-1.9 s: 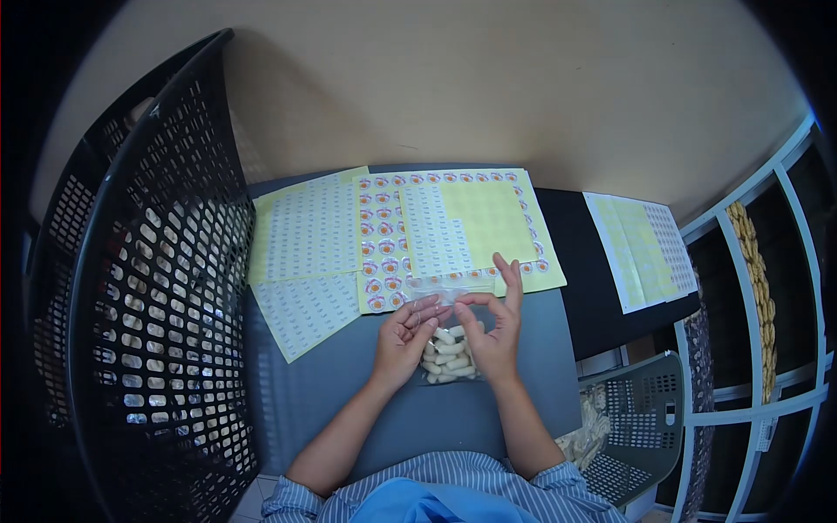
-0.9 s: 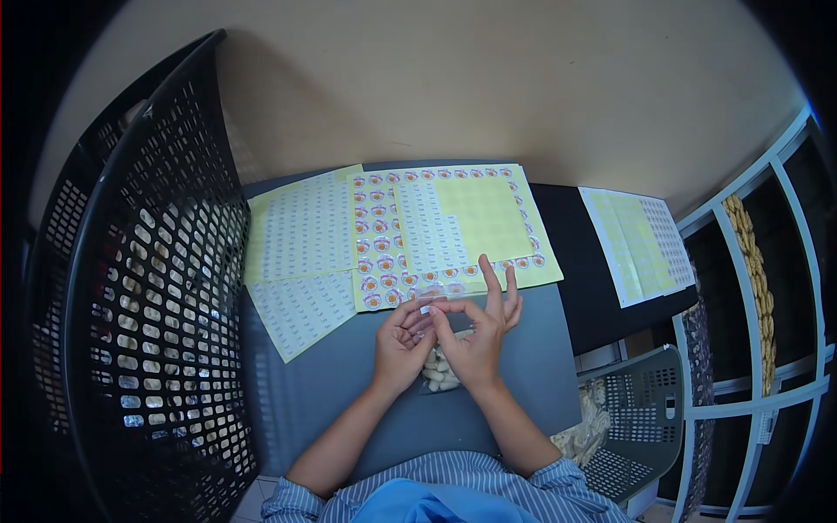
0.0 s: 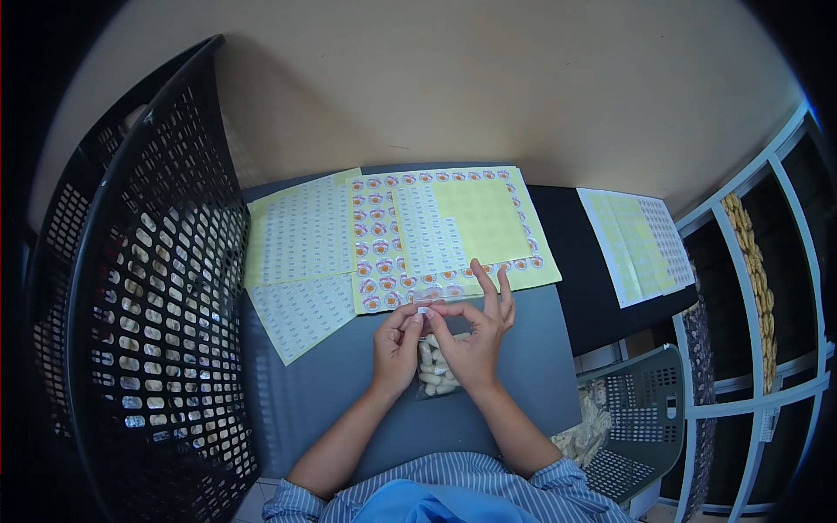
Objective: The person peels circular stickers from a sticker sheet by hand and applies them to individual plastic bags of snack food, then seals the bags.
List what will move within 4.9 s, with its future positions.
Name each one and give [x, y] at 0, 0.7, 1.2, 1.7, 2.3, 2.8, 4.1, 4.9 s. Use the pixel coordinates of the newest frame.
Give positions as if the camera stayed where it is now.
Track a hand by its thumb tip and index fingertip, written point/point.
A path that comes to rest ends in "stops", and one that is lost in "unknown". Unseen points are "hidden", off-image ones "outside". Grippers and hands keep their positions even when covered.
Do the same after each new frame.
clear bag of white snacks: [438, 353] [438, 357] [425, 375] [432, 388] stops
round red sticker: hidden hidden [455, 292] [455, 292] [455, 292] [459, 286] [461, 280] [494, 265]
small white label: [422, 310] [412, 317] [431, 333] [450, 348] stops
left hand: [417, 315]/[428, 304] [415, 316]/[415, 312] [414, 328]/[412, 314] [433, 300]/[445, 276] stops
right hand: [430, 317]/[436, 318] [455, 303]/[466, 302] [471, 297]/[468, 283] [463, 297]/[464, 281] [460, 301]/[462, 295] [461, 294]/[464, 292] [470, 282]/[472, 282] [502, 266]/[497, 269]

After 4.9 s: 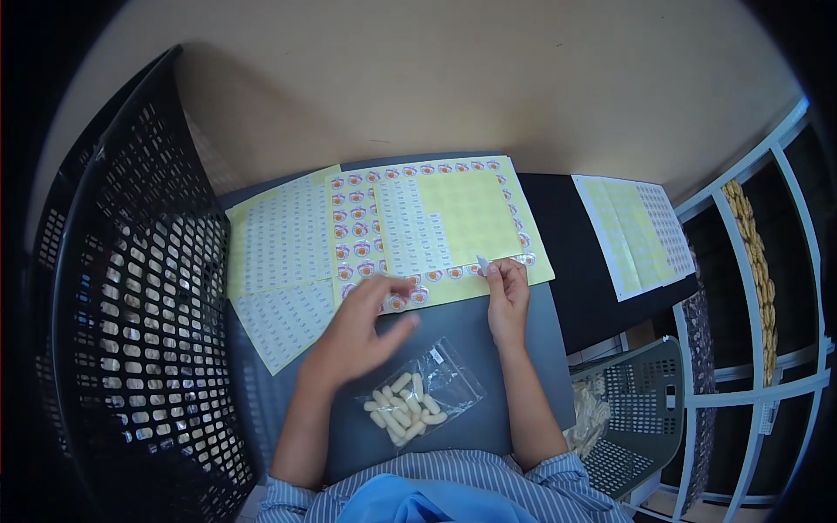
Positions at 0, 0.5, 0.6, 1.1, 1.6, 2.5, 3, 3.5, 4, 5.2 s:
clear bag of white snacks: [418, 397] [433, 354] [421, 325] [400, 316] [405, 315] [404, 319] [408, 324] [408, 324] [411, 321] [416, 331]
round red sticker: [483, 265] [530, 264] [533, 264] [426, 316] [411, 324] [402, 330] [411, 335] [411, 336] hidden [420, 335]
small white label: [437, 356] hidden hidden hidden [371, 284] [369, 285] [374, 287] [375, 287] [377, 285] [382, 288]
left hand: [411, 328]/[405, 295] [424, 376]/[417, 341] [417, 346]/[413, 311] [414, 347]/[406, 311] [424, 350]/[415, 312] [410, 333]/[412, 306] [394, 318]/[416, 311] [384, 311]/[413, 310] [388, 314]/[417, 314] [417, 342]/[421, 318]
right hand: [491, 266]/[485, 269] [534, 268]/[531, 263] [536, 272]/[534, 267] [435, 319]/[441, 314] [422, 327]/[424, 321] [420, 334]/[417, 320] [423, 330]/[426, 325] [422, 331]/[428, 328] unknown

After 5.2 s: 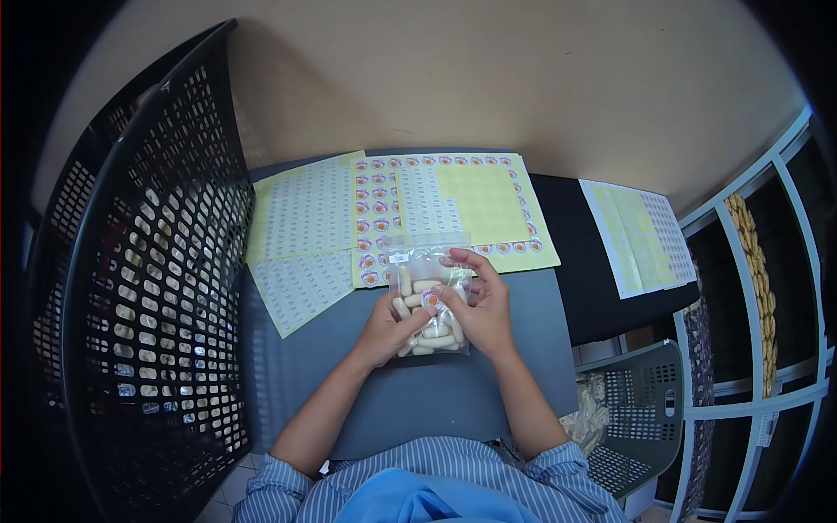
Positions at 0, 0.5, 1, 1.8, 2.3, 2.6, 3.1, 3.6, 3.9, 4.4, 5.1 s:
clear bag of white snacks: [429, 298] [436, 312] [515, 404] hidden hidden hidden hidden hidden hidden hidden hidden
clear bag of white snacks: hidden hidden hidden [147, 383] [147, 383] [147, 383] [147, 383] [162, 392] [199, 393] [153, 412] hidden
clear bag of white snacks: hidden hidden hidden [216, 411] [216, 411] [216, 411] [232, 417] hidden hidden hidden hidden
round red sticker: [433, 299] [441, 317] [523, 412] hidden hidden hidden hidden hidden hidden hidden hidden
left hand: [430, 306]/[434, 287] [425, 301]/[443, 290] [496, 387]/[497, 356] [277, 505]/[272, 482] outside/[190, 511] [228, 521]/[218, 511] [236, 516]/[223, 506] [236, 502]/[225, 493] [226, 507]/[219, 493] [222, 508]/[219, 496] [250, 487]/[250, 476]
right hand: [435, 289]/[450, 255] [443, 319]/[467, 259] [529, 416]/[554, 361] [627, 287]/[666, 237] [136, 382]/[138, 372] [205, 381]/[205, 351] [206, 390]/[203, 372] [130, 398]/[130, 396] [156, 392]/[152, 392] [113, 401]/[114, 400] unknown

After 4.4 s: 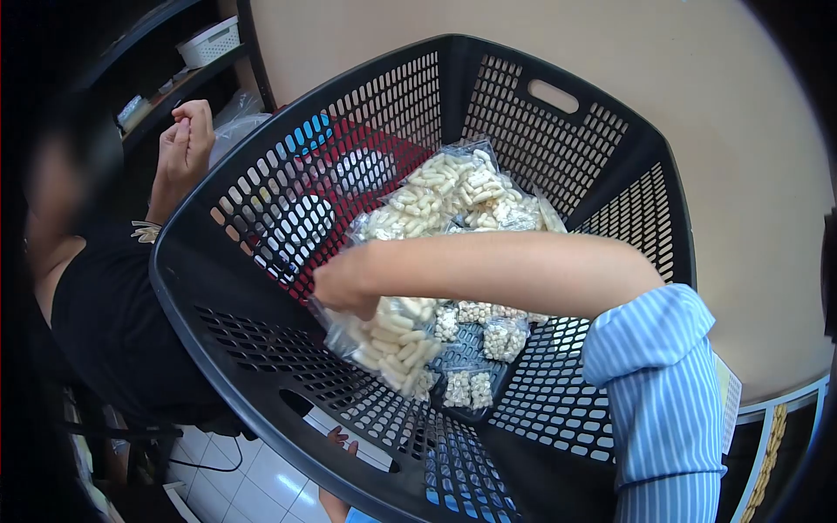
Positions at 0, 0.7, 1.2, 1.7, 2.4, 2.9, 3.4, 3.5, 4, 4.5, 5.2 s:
clear bag of white snacks: [386, 340] [619, 90] [630, 370] [582, 376] [652, 385] [647, 395] [652, 395] [653, 395] [653, 395] [653, 393] [646, 399]
clear bag of white snacks: hidden [729, 158] [662, 362] [597, 383] stops
left hand: [333, 447]/[333, 434] [410, 447]/[408, 437] [560, 464]/[555, 452] [579, 416]/[563, 392] [633, 395]/[639, 367] [664, 379]/[666, 363] [666, 384]/[671, 361] [666, 384]/[671, 361] [664, 383]/[668, 353] [661, 375]/[662, 342] [660, 380]/[658, 342]
right hand: [366, 306]/[356, 303] [675, 97]/[662, 76] [666, 353]/[659, 336] [608, 358]/[604, 347] [676, 373]/[686, 356] [666, 380]/[669, 376] [667, 385]/[671, 383] [667, 385]/[671, 383] [669, 385]/[672, 382] [674, 385]/[675, 381] [665, 387]/[667, 383]

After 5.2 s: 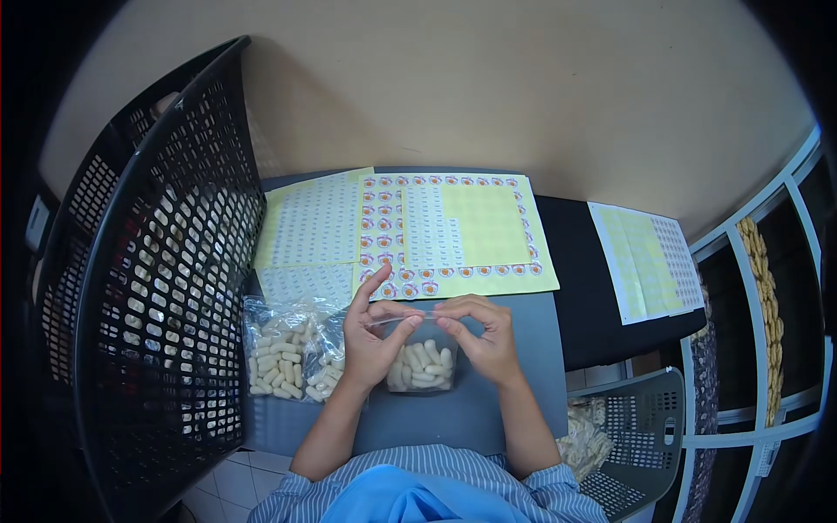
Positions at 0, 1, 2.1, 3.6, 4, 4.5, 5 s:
clear bag of white snacks: [422, 354] [425, 350] [441, 384] stops
half-used yellow sheet of white labels: [466, 226] [466, 226] [447, 250] [434, 296] [428, 293] [464, 250] [462, 261]
small white label: hidden hidden hidden [466, 305] [529, 284] [558, 231] [499, 281]
left hand: [418, 320]/[382, 265] [418, 314]/[397, 273] [358, 271]/[410, 265] [416, 353]/[434, 322] [400, 339]/[422, 313] [378, 296]/[335, 251] [394, 300]/[361, 257]
right hand: [438, 326]/[437, 317] [451, 287]/[452, 277] [442, 285]/[444, 274] [472, 309]/[476, 304] [506, 295]/[527, 272] [500, 262]/[554, 235] [450, 350]/[503, 290]

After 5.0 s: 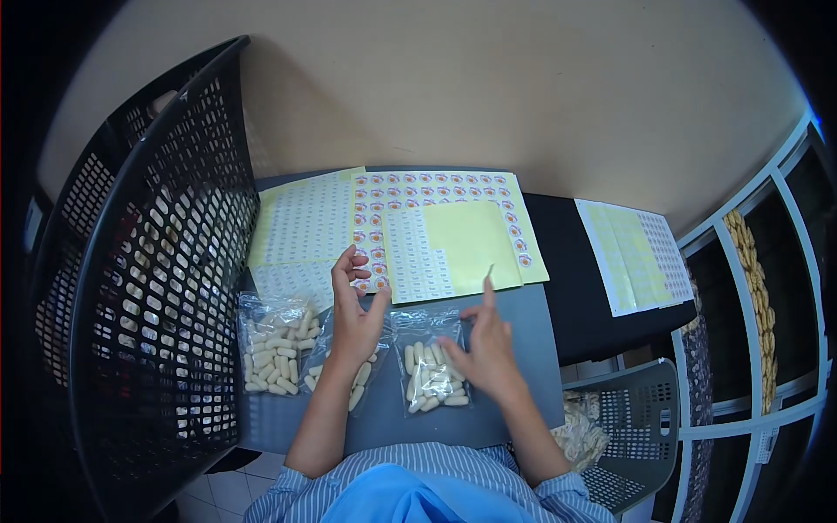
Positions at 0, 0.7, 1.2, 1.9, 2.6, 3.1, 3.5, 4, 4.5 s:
clear bag of white snacks: [432, 365] [446, 377] [453, 365] [456, 363] [454, 361] [452, 372] [449, 387] stops
half-used yellow sheet of white labels: [452, 250] [452, 250] [452, 250] [452, 250] [452, 250] [452, 250] [450, 249] [429, 215] [428, 221]
small white label: [490, 271] [503, 302] [519, 292] [456, 319] [454, 318] [448, 328] [463, 349] stops
left hand: [388, 291]/[355, 249] [410, 301]/[394, 263] [448, 345]/[432, 304] [448, 325]/[455, 300] [447, 324]/[453, 298] [452, 332]/[451, 306] [459, 343]/[467, 333] [419, 305]/[408, 289] [416, 302]/[409, 280]
right hand: [444, 340]/[494, 280] [452, 357]/[504, 309] [468, 346]/[506, 302] [464, 325]/[468, 324] [461, 323]/[467, 322] [491, 311]/[509, 300] [477, 287]/[474, 278] [449, 245]/[446, 238] [427, 285]/[426, 280]

